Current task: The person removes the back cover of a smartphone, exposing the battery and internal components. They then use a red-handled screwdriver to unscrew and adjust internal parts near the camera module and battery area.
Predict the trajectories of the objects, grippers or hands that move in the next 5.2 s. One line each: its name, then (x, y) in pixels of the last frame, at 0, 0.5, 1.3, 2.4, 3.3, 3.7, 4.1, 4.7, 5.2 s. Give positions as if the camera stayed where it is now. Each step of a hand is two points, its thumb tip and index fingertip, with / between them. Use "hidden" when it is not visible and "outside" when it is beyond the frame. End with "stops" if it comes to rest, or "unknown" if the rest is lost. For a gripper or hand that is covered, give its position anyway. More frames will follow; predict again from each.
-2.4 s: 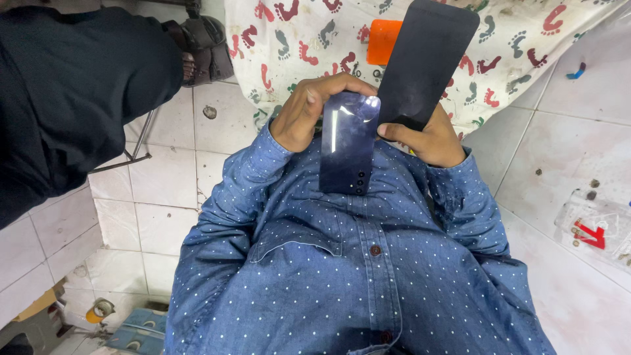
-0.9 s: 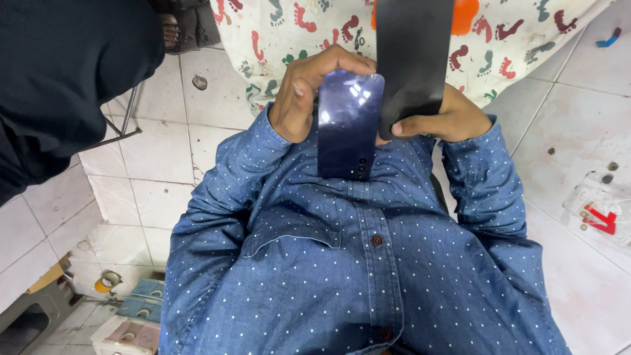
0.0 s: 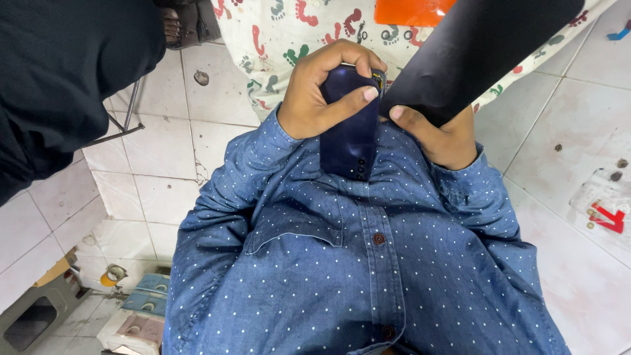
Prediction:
dark blue smartphone body: (350, 122) (351, 127) (353, 133) (374, 133) (377, 144) (384, 144) (390, 128) (348, 92) (365, 103)
dark blue phone back cover: (350, 124) (351, 129) (352, 135) (373, 136) (377, 147) (384, 147) (391, 131) (348, 93) (365, 105)
thin black prying sheet: (478, 49) (474, 62) (444, 79) (510, 34) (431, 53) (413, 106) (409, 51) (440, 90) (457, 53)
left hand: (369, 91)/(363, 75) (375, 100)/(366, 87) (378, 110)/(373, 97) (358, 77)/(416, 81) (373, 109)/(411, 75) (394, 87)/(440, 117) (379, 88)/(424, 103) (332, 53)/(345, 38) (367, 67)/(382, 53)
right hand: (397, 112)/(395, 100) (389, 120)/(391, 113) (387, 144)/(379, 106) (431, 112)/(440, 87) (412, 117)/(417, 102) (415, 109)/(409, 98) (426, 82)/(427, 59) (399, 126)/(405, 123) (388, 87)/(398, 85)

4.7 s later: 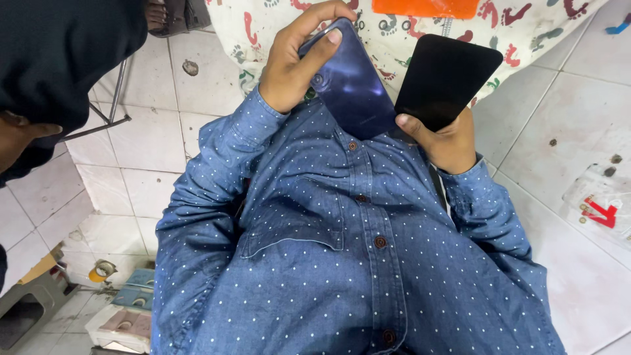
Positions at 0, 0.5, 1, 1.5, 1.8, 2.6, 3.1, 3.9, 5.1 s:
dark blue smartphone body: (350, 81) (368, 94) (371, 101) (379, 109) (380, 107) (377, 106) (386, 89) (384, 74) (374, 108)
dark blue phone back cover: (350, 82) (364, 95) (364, 103) (373, 111) (373, 110) (369, 109) (377, 91) (372, 86) (379, 127)
thin black prying sheet: (446, 82) (458, 42) (460, 23) (421, 24) (404, 20) (365, 26) (380, 16) (483, 21) (487, 138)
left hand: (334, 37)/(348, 21) (372, 55)/(389, 39) (385, 65)/(399, 40) (391, 81)/(403, 28) (383, 85)/(406, 20) (375, 58)/(386, 38) (353, 5)/(398, 3) (375, 43)/(424, 52) (327, 141)/(405, 82)
right hand: (400, 119)/(407, 116) (393, 77)/(403, 75) (399, 61)/(413, 51) (407, 72)/(418, 52) (395, 64)/(407, 47) (359, 54)/(370, 32) (389, 34)/(396, 15) (433, 66)/(454, 50) (399, 137)/(408, 127)

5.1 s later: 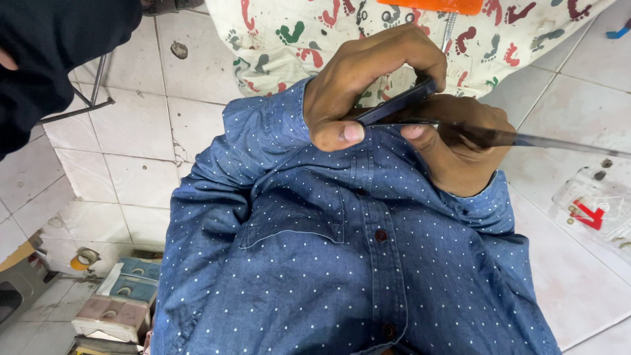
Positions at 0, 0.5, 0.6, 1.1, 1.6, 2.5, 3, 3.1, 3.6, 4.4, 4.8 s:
dark blue smartphone body: (396, 103) (380, 100) (380, 97) (370, 61) (315, 33) (321, 75) (319, 52) (320, 52) (319, 52) (324, 51) (319, 56)
dark blue phone back cover: (396, 122) (397, 111) (394, 110) (382, 115) (495, 74) (424, 48) stops
thin black prying sheet: (527, 140) (516, 82) (515, 72) (483, 54) (556, 25) (391, 4) stops
left hand: (349, 137)/(427, 77) (355, 124)/(428, 44) (354, 124)/(426, 41) (349, 94)/(390, 5) outside outside/(366, 24) outside/(351, 14) outside/(346, 16) outside/(352, 14) (239, 5)/(335, 7) outside/(341, 6)
right hand: (412, 133)/(420, 122) (409, 113)/(427, 101) (409, 114)/(426, 100) (400, 115)/(417, 100) (549, 51)/(551, 33) (462, 5)/outside (402, 133)/(407, 99) (399, 136)/(407, 102) (392, 130)/(402, 106) (377, 102)/(382, 98) (384, 116)/(390, 106)

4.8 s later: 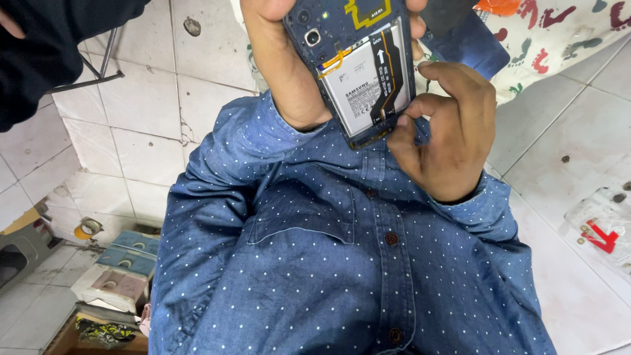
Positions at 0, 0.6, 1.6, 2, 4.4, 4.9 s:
dark blue smartphone body: (355, 57) (367, 85) (378, 75) (376, 85) (361, 31) (405, 19)
left hand: outside/(385, 6) outside/(393, 14) outside/(402, 27) outside outside outside
right hand: (410, 121)/(419, 112) (417, 199)/(458, 154) (398, 154)/(433, 128) (428, 126)/(470, 127) unknown

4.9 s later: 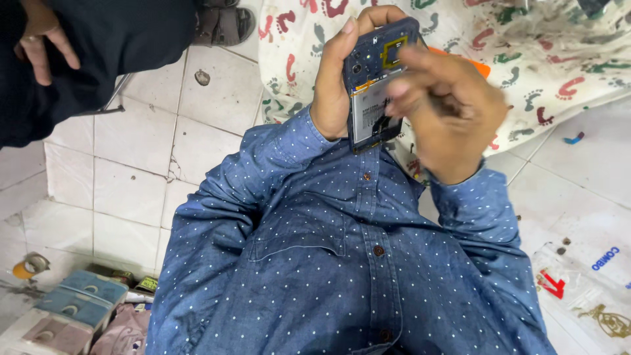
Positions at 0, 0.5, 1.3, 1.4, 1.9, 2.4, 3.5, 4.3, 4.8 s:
dark blue smartphone body: (380, 84) (387, 91) (385, 106) (386, 106) (387, 116) (331, 74) (336, 75) (376, 171) (373, 173)
red-handled screwdriver: hidden hidden hidden hidden hidden hidden hidden (437, 268) (425, 171)
left hand: (344, 23)/(400, 28) (359, 51)/(407, 37) (358, 54)/(401, 45) (358, 52)/(403, 44) (352, 39)/(408, 48) outside/(360, 19) outside/(367, 20) (367, 82)/(425, 100) (362, 84)/(422, 117)
right hand: (393, 57)/(432, 5) (388, 83)/(447, 50) (379, 107)/(430, 102) (381, 108)/(429, 104) (448, 89)/(492, 87) outside unknown

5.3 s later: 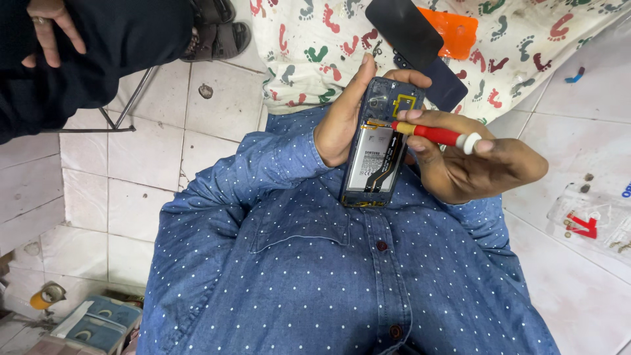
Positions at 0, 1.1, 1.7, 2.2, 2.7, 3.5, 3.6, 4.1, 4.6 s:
red-handled screwdriver: (427, 132) (434, 137) (421, 144) (427, 133) (412, 119) (431, 125) (428, 124) (433, 109) (460, 90)
left hand: (364, 54)/(427, 84) (368, 52)/(427, 84) (377, 54)/(429, 87) (381, 59)/(429, 89) stops
right hand: (417, 136)/(486, 139) (416, 142)/(473, 136) (407, 154)/(439, 129) (414, 151)/(407, 118) (407, 134)/(484, 104) (419, 130)/(487, 87) (421, 129)/(486, 81) (419, 131)/(482, 96) (455, 91)/(533, 44)

